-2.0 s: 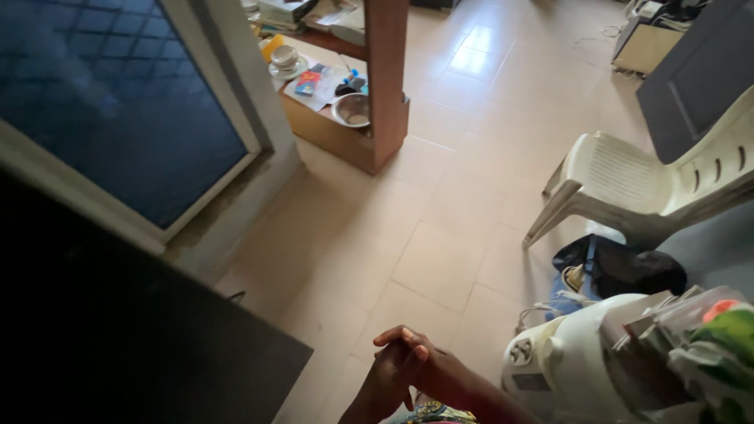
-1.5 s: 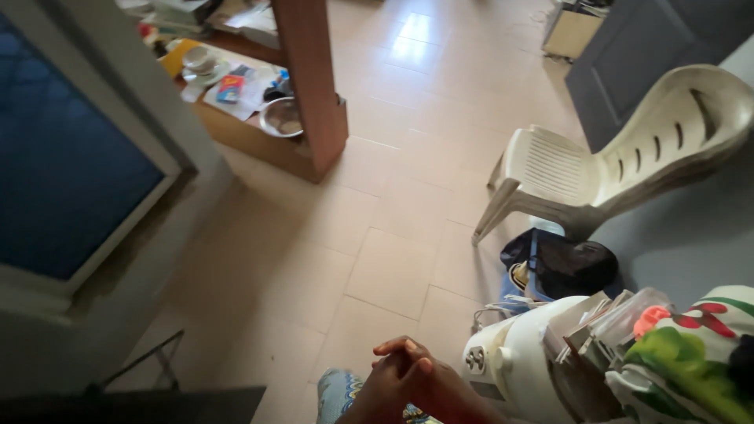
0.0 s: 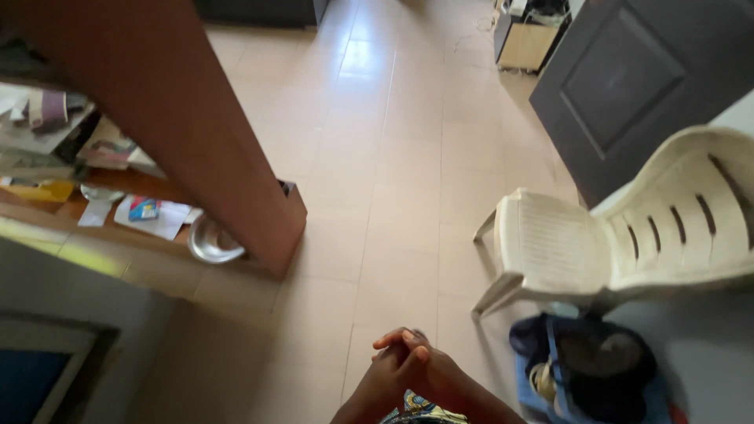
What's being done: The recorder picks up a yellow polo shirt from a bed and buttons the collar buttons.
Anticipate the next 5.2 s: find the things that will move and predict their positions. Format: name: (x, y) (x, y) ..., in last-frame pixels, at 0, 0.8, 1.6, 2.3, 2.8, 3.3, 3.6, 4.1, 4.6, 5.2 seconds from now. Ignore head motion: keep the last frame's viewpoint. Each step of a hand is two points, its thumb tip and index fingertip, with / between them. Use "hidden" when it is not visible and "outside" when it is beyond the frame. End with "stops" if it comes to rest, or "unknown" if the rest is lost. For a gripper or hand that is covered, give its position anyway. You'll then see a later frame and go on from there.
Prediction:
left hand: (423, 346)/(422, 347) (473, 200)/(469, 221) (438, 75)/(435, 97) (465, 4)/(458, 29) outside/(476, 17) outside outside outside outside outside
right hand: (410, 331)/(380, 347) (466, 182)/(438, 194) (431, 72)/(412, 78) (456, 1)/(440, 10) outside outside outside outside outside outside

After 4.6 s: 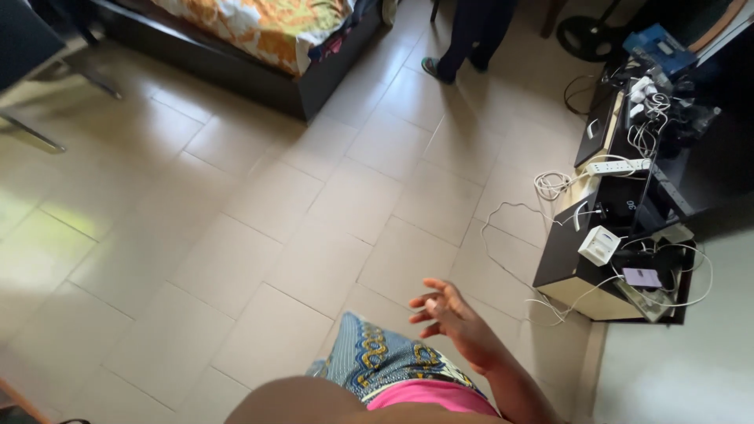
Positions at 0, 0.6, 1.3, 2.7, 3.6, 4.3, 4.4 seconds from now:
left hand: (489, 396)/(511, 362) (475, 142)/(465, 132) (376, 79)/(373, 84) (278, 2)/(284, 7) outside outside outside
right hand: (434, 302)/(425, 286) (458, 203)/(455, 187) (379, 95)/(370, 103) outside outside outside outside

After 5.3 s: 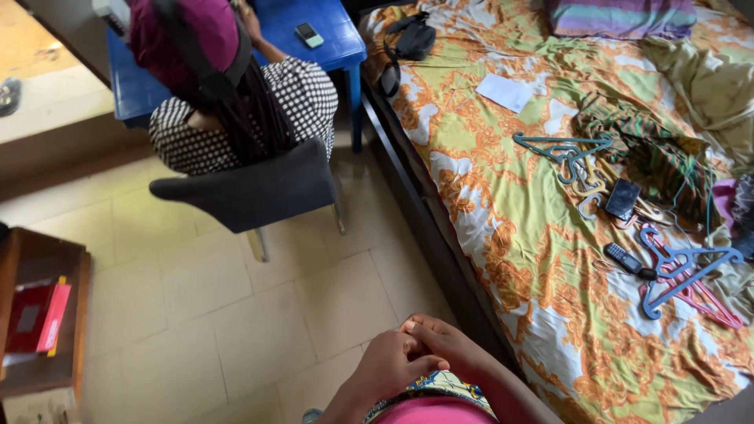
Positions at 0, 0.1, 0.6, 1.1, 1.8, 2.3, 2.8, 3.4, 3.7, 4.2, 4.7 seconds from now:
left hand: (444, 368)/(420, 366) (440, 351)/(421, 351) (448, 245)/(429, 249) (490, 171)/(467, 179) (484, 95)/(472, 105) (454, 106)/(457, 109) (456, 119)/(453, 122) (447, 113)/(438, 116) (452, 112)/(447, 117) (449, 112)/(450, 117) (457, 107)/(462, 109)
right hand: (411, 322)/(402, 339) (406, 312)/(398, 327) (418, 221)/(413, 234) (462, 156)/(456, 166) (474, 90)/(463, 98) (451, 102)/(445, 108) (453, 125)/(449, 128) (456, 106)/(456, 110) (456, 106)/(458, 112) (457, 110)/(451, 114) (459, 100)/(453, 104)

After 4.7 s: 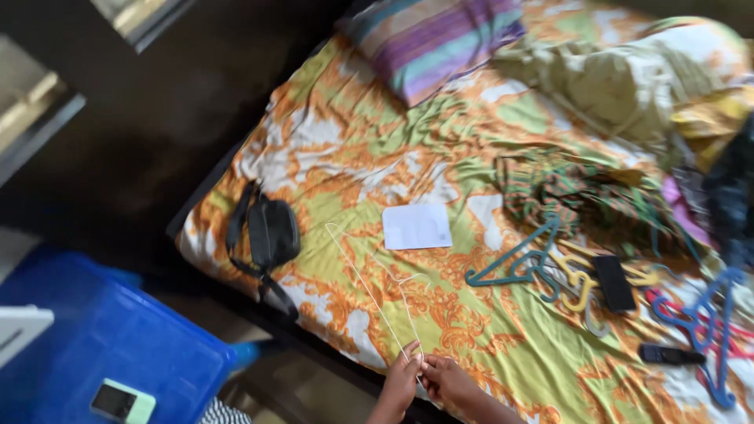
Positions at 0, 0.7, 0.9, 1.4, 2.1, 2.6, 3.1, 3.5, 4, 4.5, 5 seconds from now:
white wire hanger: (385, 294) (466, 302) (535, 315) outside outside outside outside outside outside outside outside
left hand: (419, 357)/(421, 343) (497, 416)/(507, 389) outside outside outside outside outside outside outside outside outside
right hand: (421, 360)/(417, 370) (511, 408)/(494, 418) outside outside outside outside outside outside outside outside outside

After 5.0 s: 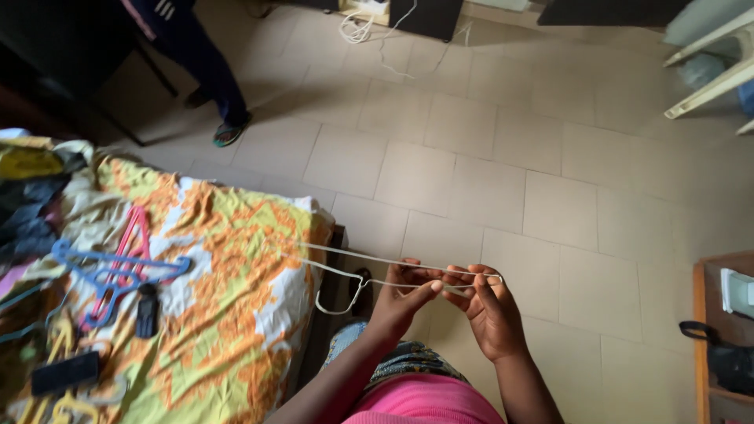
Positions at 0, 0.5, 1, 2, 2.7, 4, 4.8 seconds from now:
white wire hanger: (375, 269) (346, 141) (348, 84) outside outside outside (107, 28)
left hand: (435, 285)/(420, 264) (400, 151)/(389, 143) (394, 99)/(380, 97) (393, 9)/(385, 16) outside outside (52, 63)/(78, 68)
right hand: (483, 273)/(469, 268) (445, 147)/(436, 149) (424, 102)/(411, 114) (396, 35)/(391, 46) (320, 4)/(313, 16) outside (151, 30)/(154, 46)

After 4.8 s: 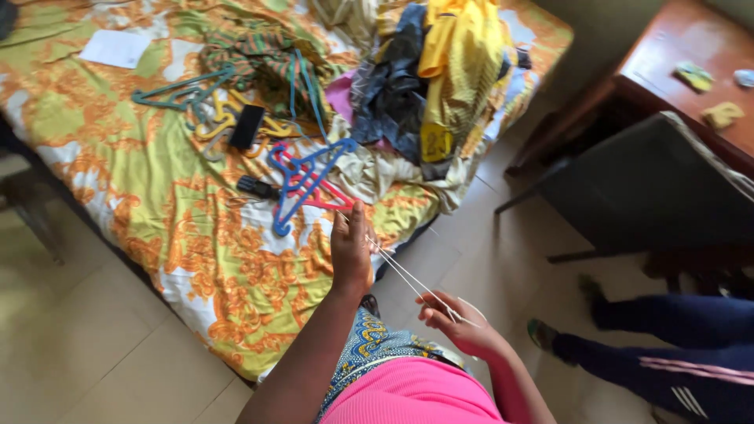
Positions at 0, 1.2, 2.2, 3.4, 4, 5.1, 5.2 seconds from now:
white wire hanger: (401, 271) (386, 139) (318, 240) (289, 254) stops
left hand: (357, 205)/(359, 224) (308, 196)/(327, 191) (322, 256)/(325, 251) (322, 224)/(328, 225) (354, 204)/(360, 200) (529, 178)/(530, 178) (537, 179)/(537, 179)
right hand: (424, 312)/(417, 303) (440, 77)/(434, 86) (390, 176)/(387, 188) (321, 217)/(324, 227) (357, 195)/(353, 206) (536, 172)/(521, 182) (551, 172)/(534, 181)

